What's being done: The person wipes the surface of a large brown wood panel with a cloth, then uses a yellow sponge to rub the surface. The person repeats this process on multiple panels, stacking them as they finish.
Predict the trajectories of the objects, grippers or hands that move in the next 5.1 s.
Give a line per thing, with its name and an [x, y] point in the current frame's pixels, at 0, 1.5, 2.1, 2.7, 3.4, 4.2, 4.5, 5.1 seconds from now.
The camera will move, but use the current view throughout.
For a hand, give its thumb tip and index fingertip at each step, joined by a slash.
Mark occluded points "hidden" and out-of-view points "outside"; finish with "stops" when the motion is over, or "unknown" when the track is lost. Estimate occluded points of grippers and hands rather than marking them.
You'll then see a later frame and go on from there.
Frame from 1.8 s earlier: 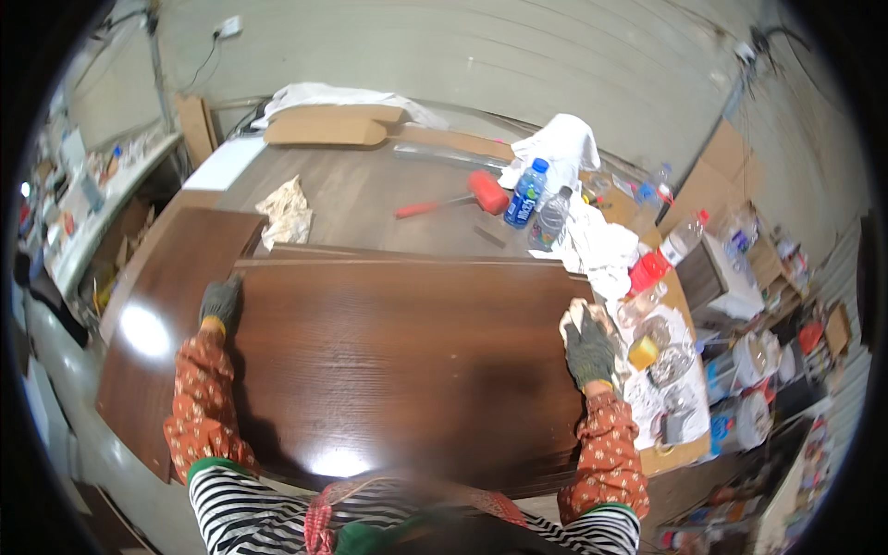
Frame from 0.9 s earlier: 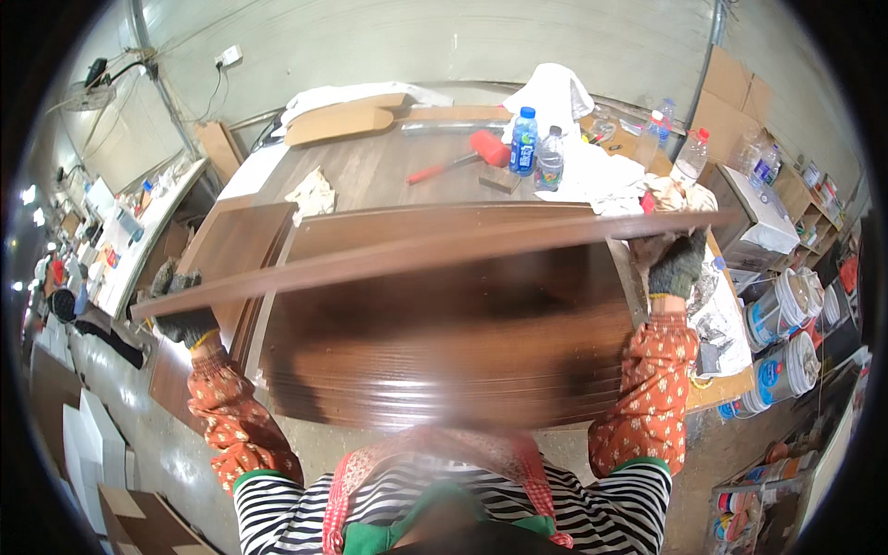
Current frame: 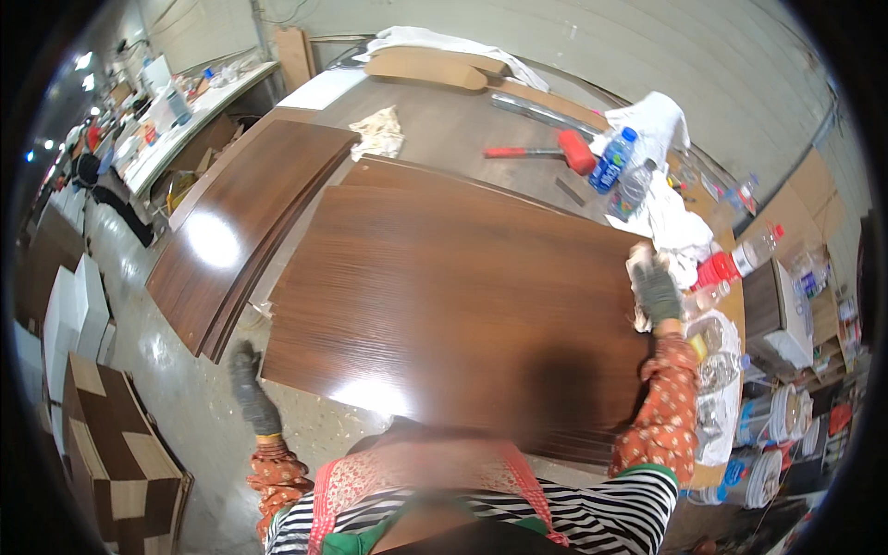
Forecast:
large brown wood panel: [458, 298] [437, 277] [535, 320] [525, 309] [576, 324] [510, 319] stops
stained cream wiping cloth: [642, 271] [328, 274] [672, 369] [651, 290] [621, 351] [397, 214] [400, 214] [410, 216]
small metal scraper blade: hidden hidden hidden hidden hidden [633, 441] [658, 441] [628, 345]
left hand: [247, 361]/[248, 346] [221, 307]/[221, 283] [468, 254]/[474, 233] [570, 243]/[571, 214] [575, 350]/[605, 326] [385, 250]/[377, 220] [386, 249]/[380, 221] [402, 255]/[394, 227]
right hand: [651, 265]/[658, 246] [352, 299]/[330, 278] [661, 380]/[672, 372] [652, 309]/[648, 290] [694, 389]/[705, 373] [635, 464]/[647, 448] [658, 460]/[665, 447] [642, 372]/[644, 363]

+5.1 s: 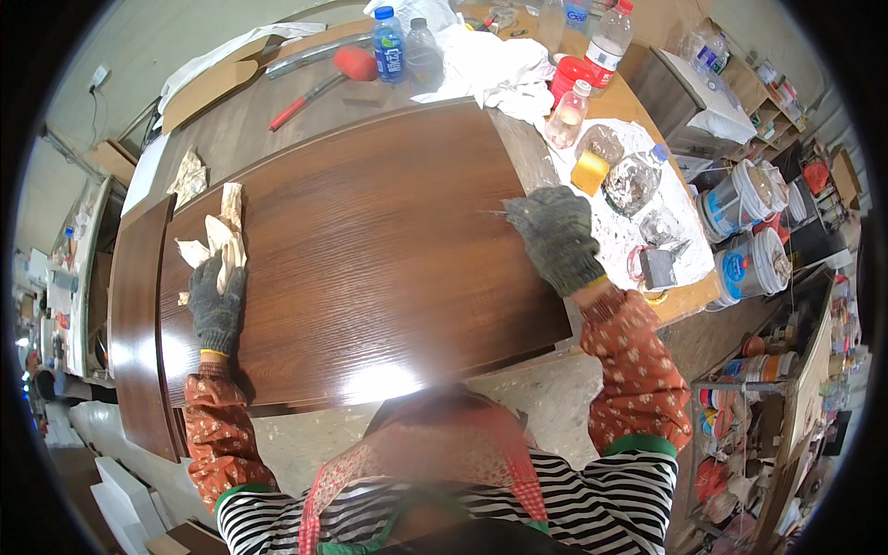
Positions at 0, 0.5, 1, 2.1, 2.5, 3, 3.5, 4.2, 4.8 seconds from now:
large brown wood panel: [368, 257] [352, 261] [348, 267] [359, 231] [366, 236] stops
stained cream wiping cloth: [222, 239] [229, 237] [181, 277] [175, 294] [151, 347] [212, 325] [387, 304] [350, 285] [350, 285]
small metal scraper blade: [495, 212] [515, 219] [486, 300] [492, 258] [493, 243] [538, 263] [492, 255] [528, 260] [529, 300]
left hand: [236, 274]/[218, 257] [246, 271]/[228, 250] [187, 317]/[175, 298] [181, 328]/[176, 311] [159, 372]/[148, 351] [235, 354]/[222, 325] [407, 357]/[425, 323] [378, 320]/[380, 282] [380, 322]/[379, 281]
right hand: [530, 231]/[527, 220] [534, 258]/[534, 244] [477, 329]/[481, 310] [230, 348]/[232, 343] [473, 261]/[480, 267] [500, 282]/[507, 260] [535, 270]/[533, 257] [542, 307]/[528, 281] [554, 326]/[540, 289]

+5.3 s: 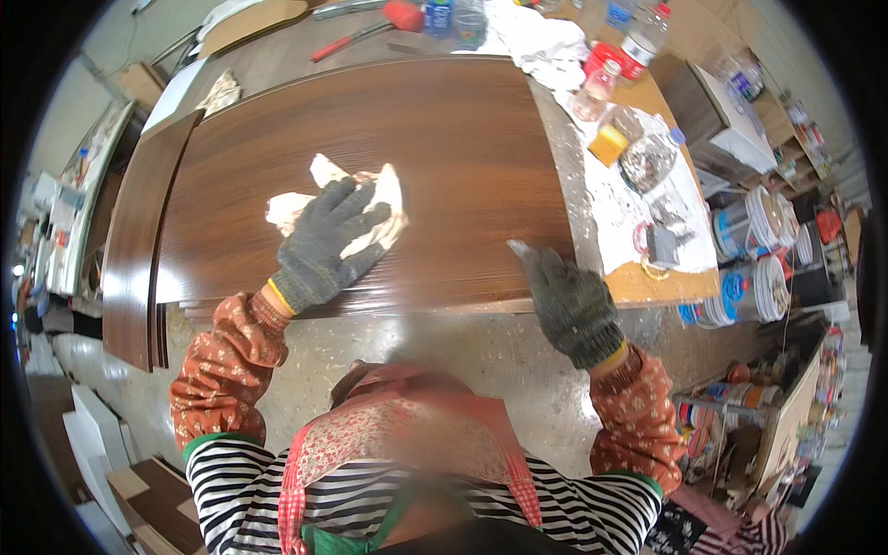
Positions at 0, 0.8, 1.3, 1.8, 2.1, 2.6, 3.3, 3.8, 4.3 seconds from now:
stained cream wiping cloth: [347, 204] [396, 214] [184, 246] [201, 143] [369, 125] [172, 223] [180, 276] [178, 275] [166, 353]
small metal scraper blade: [518, 248] [511, 208] [524, 162] [448, 147] [406, 141] [349, 136] [243, 109] [238, 112] hidden
left hand: [377, 245]/[385, 213] [441, 253]/[450, 209] [226, 238]/[223, 209] [248, 121]/[247, 109] [348, 125]/[355, 103] [199, 236]/[183, 212] [196, 289]/[173, 282] [192, 284]/[173, 281] [162, 367]/[163, 359]
right hand: [542, 287]/[518, 242] [522, 227]/[504, 207] [540, 182]/[531, 162] [577, 189]/[580, 179] [592, 197]/[600, 194] [356, 147]/[349, 141] [255, 118]/[257, 111] [245, 129]/[246, 123] [200, 235]/[206, 229]

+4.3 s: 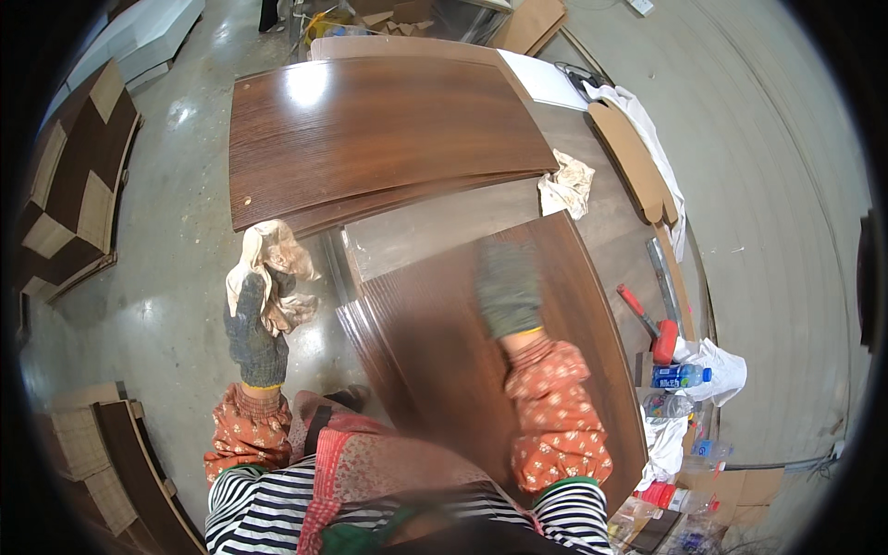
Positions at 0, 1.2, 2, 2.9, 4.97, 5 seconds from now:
stained cream wiping cloth: [275, 271] [629, 411] [571, 432] [577, 439] [245, 301] [244, 302]
yellow sponge: [604, 532] [604, 532] [596, 522] [576, 536] [354, 261] [360, 264]
small metal scraper blade: hidden [582, 539] [540, 546] hidden hidden hidden
left hand: [254, 278]/[261, 256] [615, 432]/[630, 422] [542, 455]/[559, 442] [552, 462]/[573, 447] [234, 323]/[240, 305] [234, 324]/[240, 306]
right hand: [445, 278]/[452, 280] [575, 546]/[573, 546] [597, 521]/[602, 514] [563, 542]/[590, 525] [350, 294]/[370, 275] [354, 293]/[374, 275]

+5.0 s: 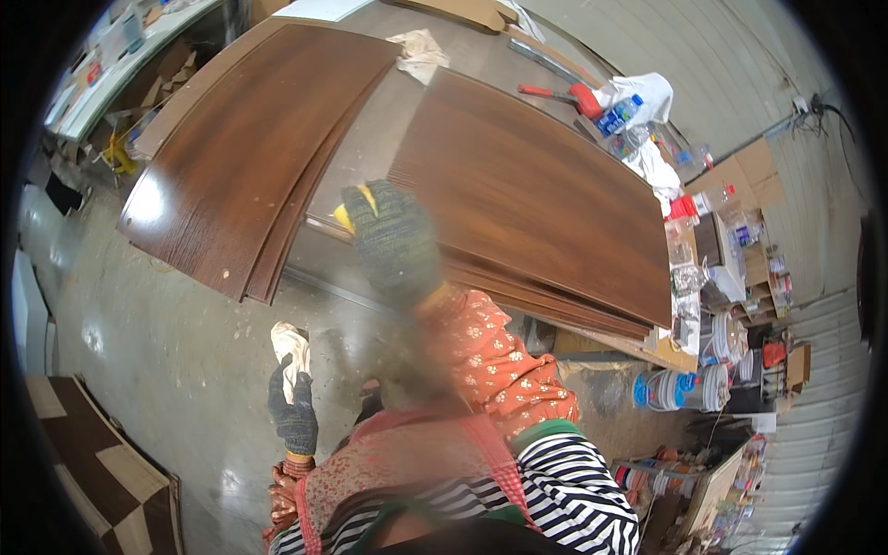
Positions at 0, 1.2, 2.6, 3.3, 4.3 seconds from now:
stained cream wiping cloth: [290, 352] [300, 207] [313, 127] [619, 295] [572, 265]
yellow sponge: [352, 210] [682, 344] [367, 201] [680, 353] [685, 312]
left hand: [301, 375]/[291, 359] [307, 240]/[292, 218] [306, 159]/[308, 130] [623, 329]/[632, 313] [574, 286]/[586, 259]
right hand: [367, 234]/[370, 207] [676, 339]/[695, 333] [356, 234]/[366, 203] [676, 351]/[686, 350] [689, 310]/[696, 304]

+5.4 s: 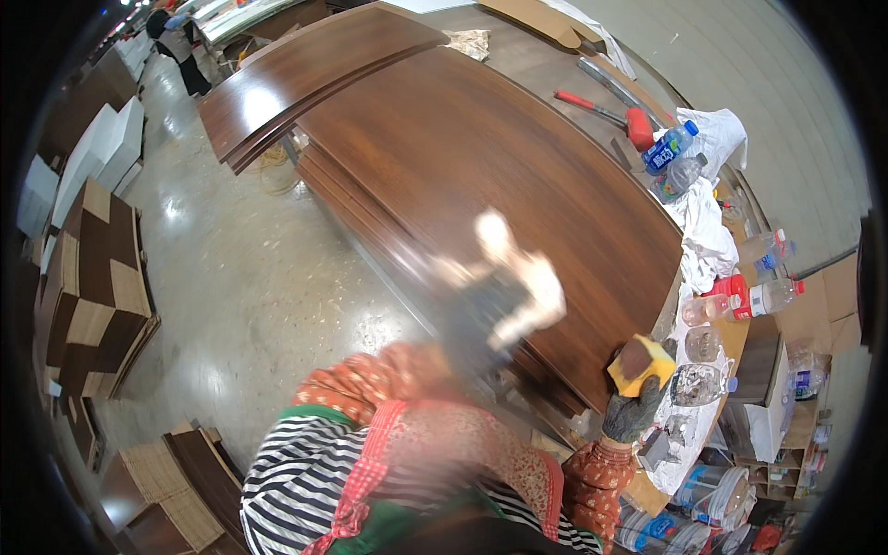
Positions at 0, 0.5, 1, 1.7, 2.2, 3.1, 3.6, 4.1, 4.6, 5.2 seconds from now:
large brown wood panel: [513, 194] [503, 200] [499, 203] [497, 207] [497, 209] [520, 196] [510, 193] [487, 179] [478, 210] [487, 211]
stained cream wiping cloth: [513, 277] [490, 379] [490, 345] [380, 197] [371, 182] [493, 363] [437, 304] [413, 241] [325, 269] [323, 355]
yellow sponge: [641, 366] [669, 243] [651, 192] [651, 196] [652, 196] [667, 252] [669, 308] [646, 318] [603, 333] [369, 368]
left hand: [543, 331]/[548, 304] [487, 384]/[489, 362] [507, 344]/[499, 320] [396, 198]/[377, 198] [385, 184]/[373, 185] [512, 351]/[487, 372] [455, 318]/[446, 305] [424, 261]/[417, 241] [334, 281]/[338, 272] [327, 340]/[328, 328]
right hand: [654, 379]/[659, 344] [670, 252]/[670, 238] [652, 191]/[661, 186] [651, 199]/[671, 189] [650, 200]/[671, 189] [668, 250]/[677, 244] [672, 305]/[672, 296] [652, 313]/[644, 301] [599, 333]/[618, 327] [380, 382]/[380, 336]

